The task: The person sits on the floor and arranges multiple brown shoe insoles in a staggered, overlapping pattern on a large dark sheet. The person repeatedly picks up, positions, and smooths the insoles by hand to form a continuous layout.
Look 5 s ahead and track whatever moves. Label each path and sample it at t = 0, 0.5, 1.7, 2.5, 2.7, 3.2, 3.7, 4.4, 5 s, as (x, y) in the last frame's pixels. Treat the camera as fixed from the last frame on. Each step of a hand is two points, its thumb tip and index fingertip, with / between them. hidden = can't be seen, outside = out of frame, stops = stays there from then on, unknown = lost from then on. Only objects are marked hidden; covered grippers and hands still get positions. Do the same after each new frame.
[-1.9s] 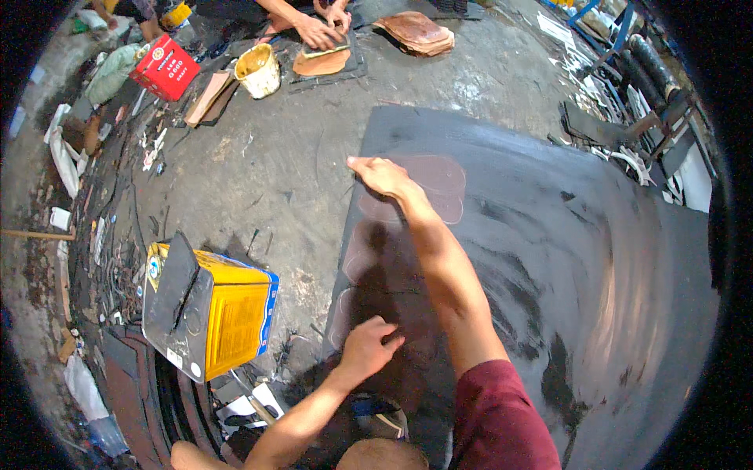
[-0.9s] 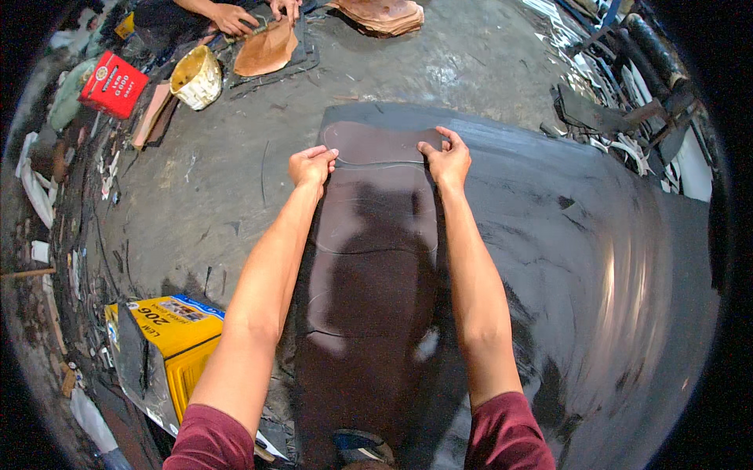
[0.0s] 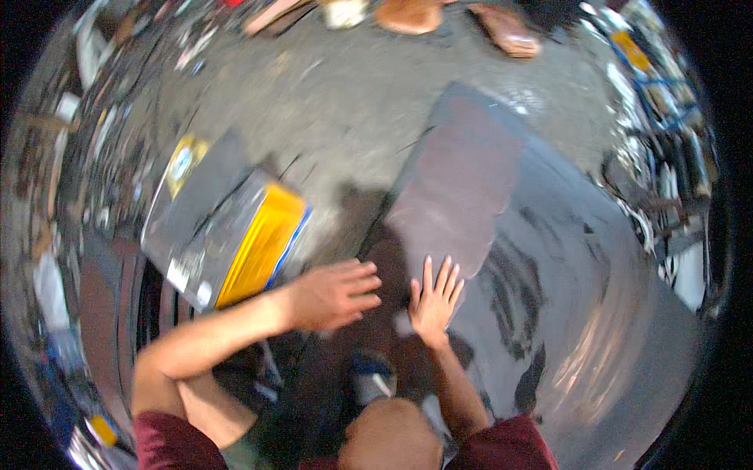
stack of brown insole pieces: hidden (225, 396) (225, 396) (234, 380) (230, 394) (232, 459) (294, 399) (287, 469) (287, 469)
single brown insole: hidden hidden hidden hidden hidden outside outside (260, 465) (260, 465)
left hand: (360, 318)/(381, 302) (139, 411)/(134, 400) (198, 414)/(196, 394) (225, 381)/(214, 341) (218, 393)/(208, 362) (224, 449)/(232, 431) (268, 385)/(256, 359) outside outside
right hand: (419, 277)/(433, 254) (451, 317)/(451, 314) outside (245, 421)/(256, 412) (218, 394)/(251, 397) outside outside outside outside

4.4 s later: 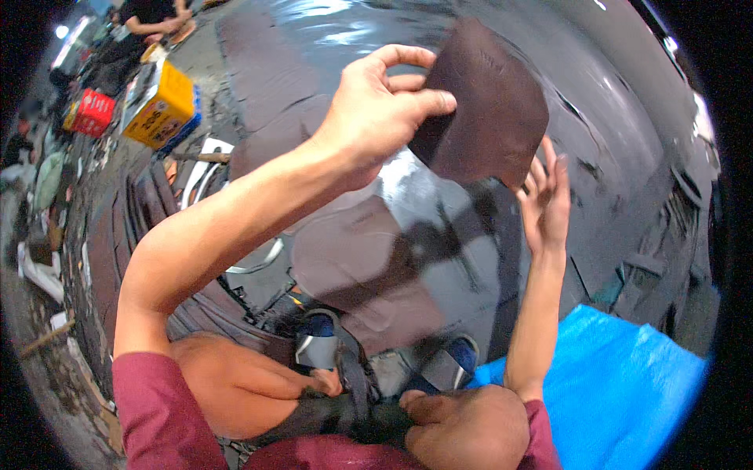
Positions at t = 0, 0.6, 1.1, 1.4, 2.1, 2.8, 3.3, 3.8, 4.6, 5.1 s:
stack of brown insole pieces: (280, 135) (280, 135) (280, 135) (280, 135) (280, 135) (271, 166) (275, 159) (286, 159) stops
single brown insole: (341, 282) (341, 282) (341, 282) (341, 282) (341, 282) (532, 257) (553, 257) stops
brown double-insole piece: (480, 106) (491, 268) (480, 267) (477, 266) stops
brown double-insole piece: hidden hidden hidden hidden hidden hidden hidden (476, 159) (462, 195) (449, 185)
left hand: (451, 105)/(431, 67) (433, 291)/(422, 286) (430, 291)/(422, 287) (432, 292)/(419, 281) (350, 266)/(338, 263) (243, 172)/(222, 175) (257, 161)/(248, 148) (418, 198)/(405, 187) (408, 239)/(393, 228) (340, 180)/(335, 174)
right hand: (563, 158)/(548, 142) (525, 260)/(530, 246) (519, 257)/(521, 245) (519, 259)/(526, 242) (479, 256)/(487, 217) (526, 269)/(516, 246) (557, 213)/(567, 188) (528, 173)/(536, 152) (492, 196)/(496, 179) (421, 206)/(413, 183)

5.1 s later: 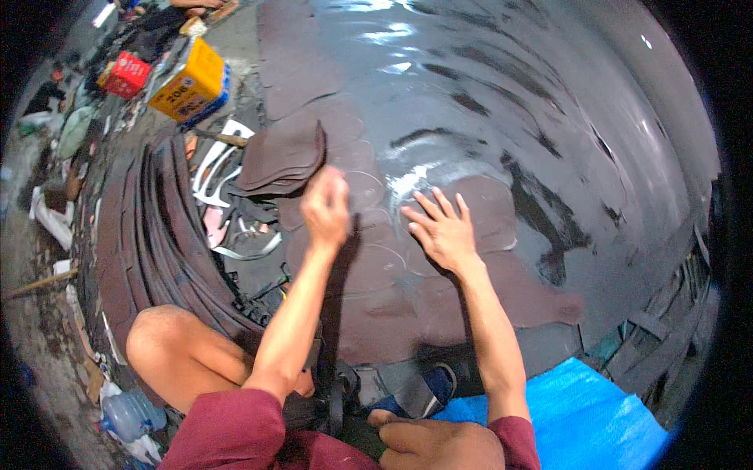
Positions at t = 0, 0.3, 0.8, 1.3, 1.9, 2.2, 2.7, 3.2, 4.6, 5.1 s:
stack of brown insole pieces: (282, 154) (275, 163) (274, 156) (274, 156) (274, 156) (274, 156) (274, 156) (274, 156) (295, 177) (281, 187)
single brown insole: (544, 305) (544, 305) (544, 305) (544, 305) (544, 305) (544, 305) (544, 305) (544, 305) (432, 91) (422, 139)
brown double-insole piece: hidden hidden (397, 121) (447, 142) (425, 149) stops
left hand: (335, 186)/(331, 179) (247, 171)/(237, 173) (389, 133)/(384, 111) (416, 160)/(418, 134) (378, 178)/(367, 171) (373, 178)/(364, 171) (378, 176)/(357, 143) (350, 224)/(355, 202) (242, 151)/(242, 147) (240, 192)/(234, 195)
right hand: (415, 225)/(411, 200) (497, 227)/(504, 206) (512, 173)/(522, 159) (502, 160)/(477, 161) (472, 137)/(476, 124) (468, 140)/(473, 127) (454, 153)/(471, 123) (382, 225)/(377, 201) (468, 120)/(457, 109) (353, 200)/(332, 175)

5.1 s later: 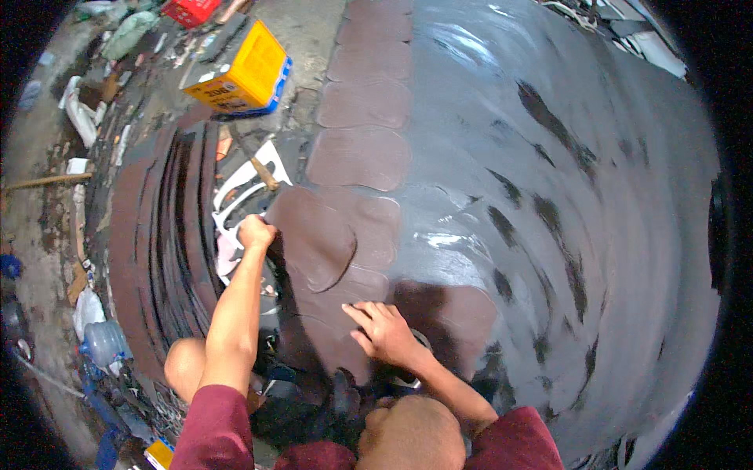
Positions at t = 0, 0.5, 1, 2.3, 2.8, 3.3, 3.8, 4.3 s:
stack of brown insole pieces: (311, 235) (328, 237) stops
single brown insole: (442, 335) (412, 347) (386, 358) stops
brown double-insole piece: hidden (358, 259) (447, 239) stops
brown double-insole piece: hidden hidden hidden hidden (346, 230) (429, 303) (460, 198) (458, 174)
left hand: (270, 230)/(264, 226) (354, 288)/(347, 266) (392, 247)/(388, 236) (351, 202)/(348, 181) (363, 253)/(367, 230) (425, 355)/(448, 354) (406, 165)/(404, 142) (399, 179)/(395, 172)
right hand: (357, 333)/(350, 305) (405, 264)/(418, 246) (488, 259)/(494, 246) (489, 238)/(503, 213) (432, 276)/(437, 257) (448, 238)/(446, 226) (499, 226)/(495, 205) (486, 169)/(488, 145)

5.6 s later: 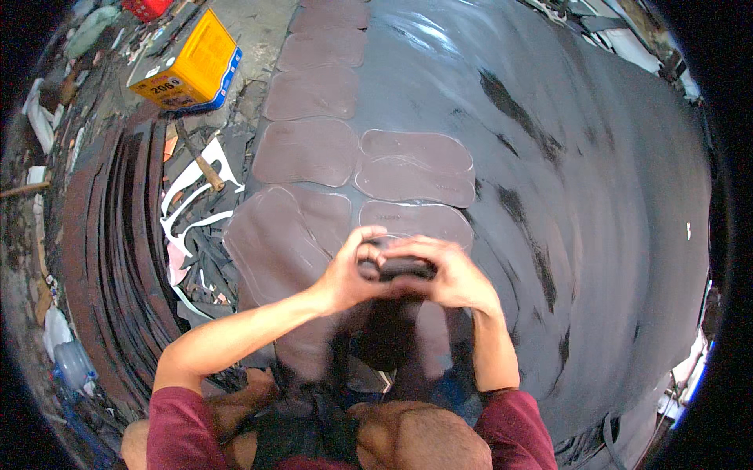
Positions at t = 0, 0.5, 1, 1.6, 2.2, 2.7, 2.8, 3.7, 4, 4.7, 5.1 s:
stack of brown insole pieces: (286, 241) (286, 241) (286, 241) (286, 241) (278, 246) (255, 240) (237, 212) (290, 96) (280, 103) (273, 94) (273, 94)
single brown insole: (398, 268) (417, 109) stops
brown double-insole piece: hidden hidden hidden hidden hidden hidden hidden hidden hidden (382, 34) (413, 47)
left hand: (394, 297)/(389, 248) (369, 110)/(357, 103) (369, 121)/(363, 103) (344, 144)/(345, 126) (254, 230)/(251, 203) (244, 226)/(254, 212) (233, 207)/(245, 187) (246, 131)/(227, 146) (253, 133)/(238, 145) (384, 31)/(372, 26) (365, 58)/(359, 52)
right hand: (402, 273)/(395, 249) (463, 119)/(472, 105) (457, 123)/(462, 113) (433, 133)/(434, 113) (428, 253)/(452, 232) (479, 159)/(491, 149) (446, 119)/(455, 106) (335, 89)/(338, 83) (320, 98)/(326, 87) (362, 53)/(355, 61) (455, 69)/(463, 58)

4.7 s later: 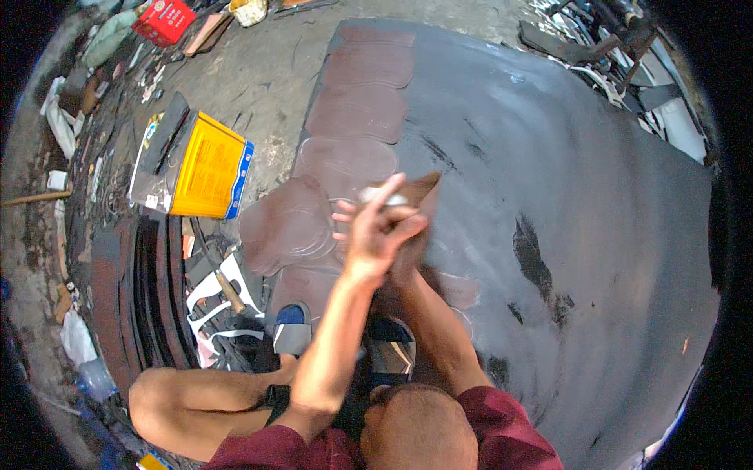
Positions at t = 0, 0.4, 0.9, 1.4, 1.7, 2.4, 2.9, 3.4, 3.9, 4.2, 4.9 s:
stack of brown insole pieces: (287, 223) (287, 223) (287, 223) (287, 223) (291, 223) (291, 223) (320, 199) (313, 219) stops
brown double-insole piece: (406, 211) (443, 216) (440, 231) stops
brown double-insole piece: hidden hidden hidden hidden hidden hidden hidden (350, 194) (471, 129) (450, 162) (452, 165)
left hand: (408, 220)/(397, 189) (387, 208)/(382, 192) (391, 227)/(388, 208) (337, 230)/(320, 216) (261, 249)/(248, 254) (261, 251)/(248, 253) (300, 221)/(297, 201) (370, 225)/(373, 205) (405, 141)/(399, 120) (401, 165)/(395, 159) (421, 195)/(417, 175)
right hand: (385, 202)/(377, 194) (486, 234)/(501, 211) (470, 247)/(486, 229) (481, 242)/(495, 215) (465, 247)/(479, 224) (402, 251)/(404, 230) (352, 257)/(359, 236) (377, 213)/(383, 190) (505, 159)/(513, 142) (480, 180)/(489, 169) (444, 180)/(454, 155)

